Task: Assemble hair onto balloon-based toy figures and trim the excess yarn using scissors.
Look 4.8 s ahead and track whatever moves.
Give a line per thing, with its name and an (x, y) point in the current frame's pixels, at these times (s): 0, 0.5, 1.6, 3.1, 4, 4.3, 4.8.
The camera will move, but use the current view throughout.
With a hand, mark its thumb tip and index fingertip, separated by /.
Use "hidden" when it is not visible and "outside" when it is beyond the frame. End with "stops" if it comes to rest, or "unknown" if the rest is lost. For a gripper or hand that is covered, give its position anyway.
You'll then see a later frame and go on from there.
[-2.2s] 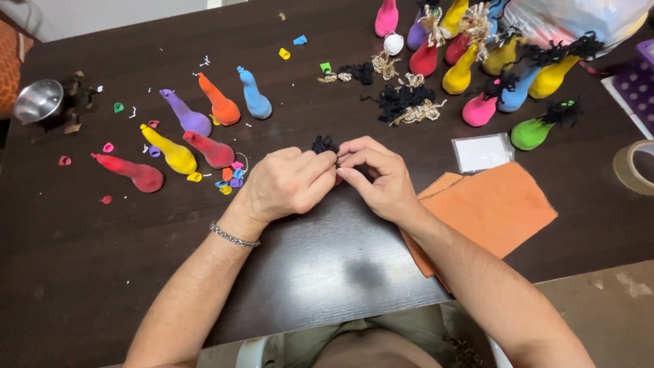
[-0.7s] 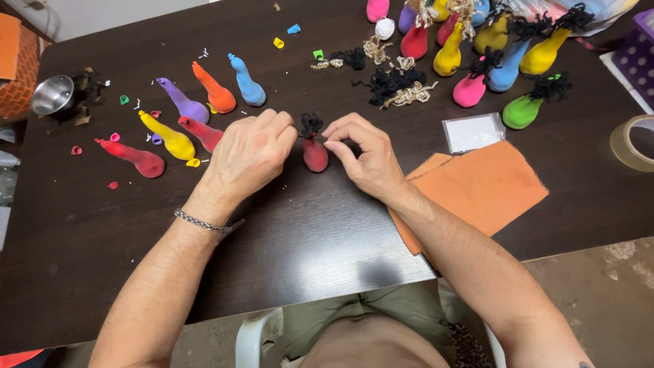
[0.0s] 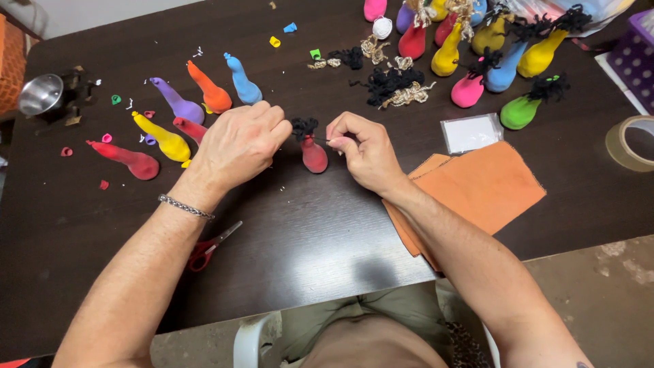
red balloon figure with black yarn hair: (314, 154) (310, 153) (298, 164) (289, 165) (302, 173) (302, 175) (311, 182)
red-handled scissors: (211, 247) (211, 247) (260, 286) (312, 180) stops
left hand: (269, 134)/(271, 140) (272, 139)/(270, 146) (268, 247)/(275, 256) (319, 171)/(309, 172) (324, 176)/(316, 173) (311, 176)/(305, 174) (307, 188)/(308, 179)
right hand: (328, 136)/(337, 150) (326, 143)/(329, 147) (309, 282)/(299, 260) (362, 197)/(327, 203) (365, 192)/(329, 198) (367, 193)/(330, 201) (361, 197)/(337, 206)

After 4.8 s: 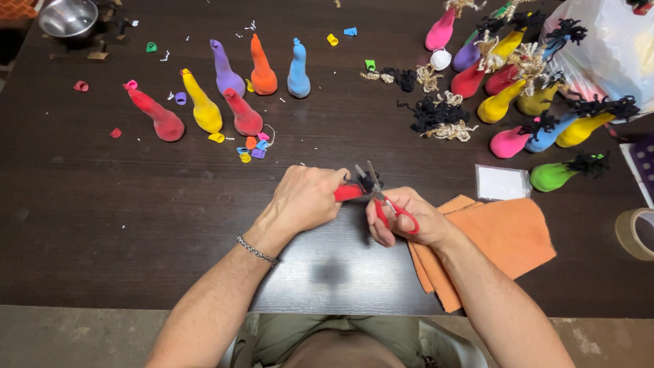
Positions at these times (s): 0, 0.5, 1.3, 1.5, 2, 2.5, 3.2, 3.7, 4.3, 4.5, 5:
red balloon figure with black yarn hair: (345, 191) (325, 174) (334, 185) (340, 186) (345, 185) (349, 198) (327, 192) (328, 199) (330, 202) (331, 201) (338, 208)
red-handled scissors: (383, 200) (409, 191) (394, 197) (397, 197) (397, 196) (392, 203) (381, 199) (377, 208) (376, 211) (377, 210) (377, 205)
left hand: (337, 195)/(340, 186) (347, 192)/(345, 188) (338, 165)/(352, 165) (346, 173)/(355, 170) (356, 189)/(361, 179) (362, 212)/(366, 200) (329, 162)/(351, 178) (333, 165)/(351, 188) (341, 171)/(350, 195) (346, 172)/(350, 197) (356, 183)/(347, 212)
right hand: (402, 222)/(368, 223) (441, 213)/(380, 216) (423, 213)/(366, 220) (430, 208)/(370, 221) (430, 207)/(370, 223) (429, 216)/(368, 234) (377, 234)/(363, 207) (375, 244)/(363, 220) (373, 247)/(364, 225) (373, 245)/(364, 223) (374, 240)/(371, 224)

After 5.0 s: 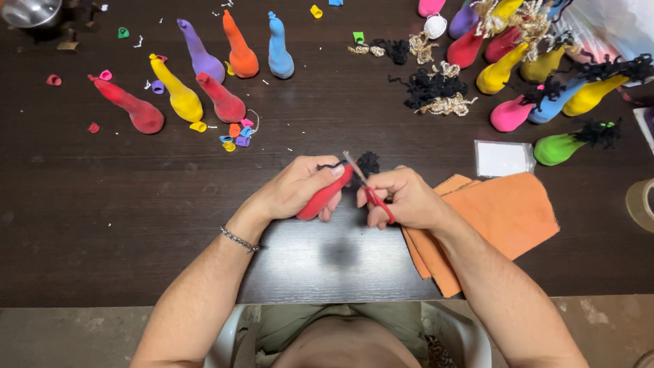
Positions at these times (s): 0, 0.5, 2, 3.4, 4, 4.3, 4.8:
red balloon figure with black yarn hair: (323, 195) (312, 180) (352, 158) (384, 61) (414, 9) (415, 8) (409, 1)
red-handled scissors: (368, 189) (395, 155) (386, 157) (454, 118) (431, 115) (429, 115) (380, 138)
left hand: (342, 168)/(335, 198) (346, 179)/(330, 172) (327, 153)/(324, 119) (369, 71)/(376, 53) (403, 2)/(417, 3) (406, 9)/outside (385, 71)/(388, 54)
right hand: (365, 226)/(363, 209) (371, 181)/(367, 140) (362, 179)/(365, 146) (443, 113)/(431, 105) (432, 109)/(421, 107) (427, 110)/(417, 106) (367, 153)/(371, 139)

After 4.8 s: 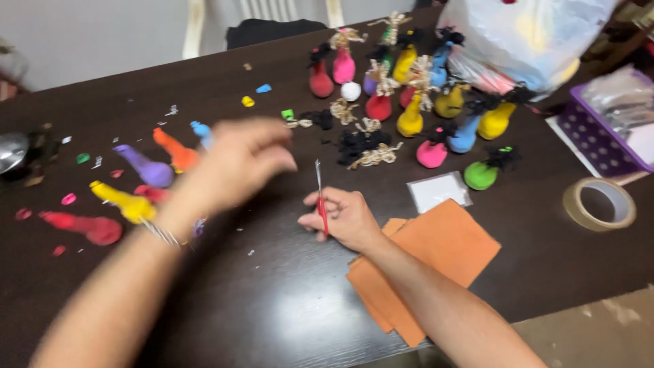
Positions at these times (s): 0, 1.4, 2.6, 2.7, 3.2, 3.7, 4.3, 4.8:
red-handled scissors: (321, 201) (149, 296) stops
red filled balloon: (152, 193) (172, 209) (306, 226) (306, 226) (298, 231) (294, 271) (297, 278) (300, 277)
left hand: (292, 155)/(294, 139) (148, 199)/(161, 201) (273, 244)/(286, 224) (271, 242)/(282, 225) (284, 252)/(285, 220) (291, 268)/(296, 261) (284, 276)/(285, 283) (279, 273)/(288, 285)
right hand: (306, 222)/(309, 206) (316, 216)/(309, 208) (320, 236)/(308, 200) (321, 235)/(309, 201) (313, 245)/(304, 202) (379, 167)/(343, 162) (344, 182)/(329, 193) (332, 190)/(326, 207)

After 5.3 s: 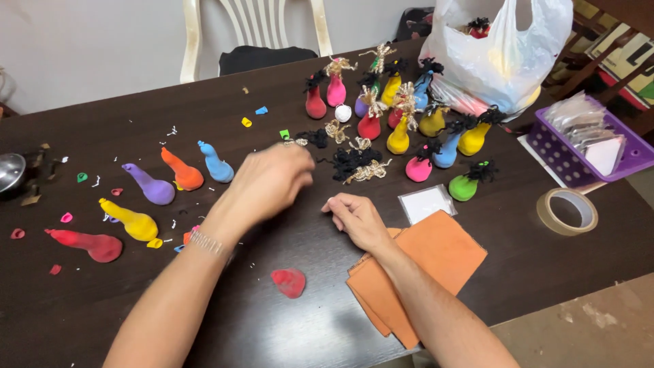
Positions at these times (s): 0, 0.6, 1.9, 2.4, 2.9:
black yarn tuft: (316, 137) (318, 142) (306, 199) (269, 250) (266, 271)
left hand: (312, 183)/(309, 174) (308, 147)/(315, 141) (299, 206)/(299, 192) (248, 255)/(254, 245) (257, 301)/(253, 299)
right hand: (330, 197)/(325, 215) (337, 188)/(335, 177) (321, 203)/(317, 206) (296, 246)/(296, 259) (293, 283)/(288, 290)

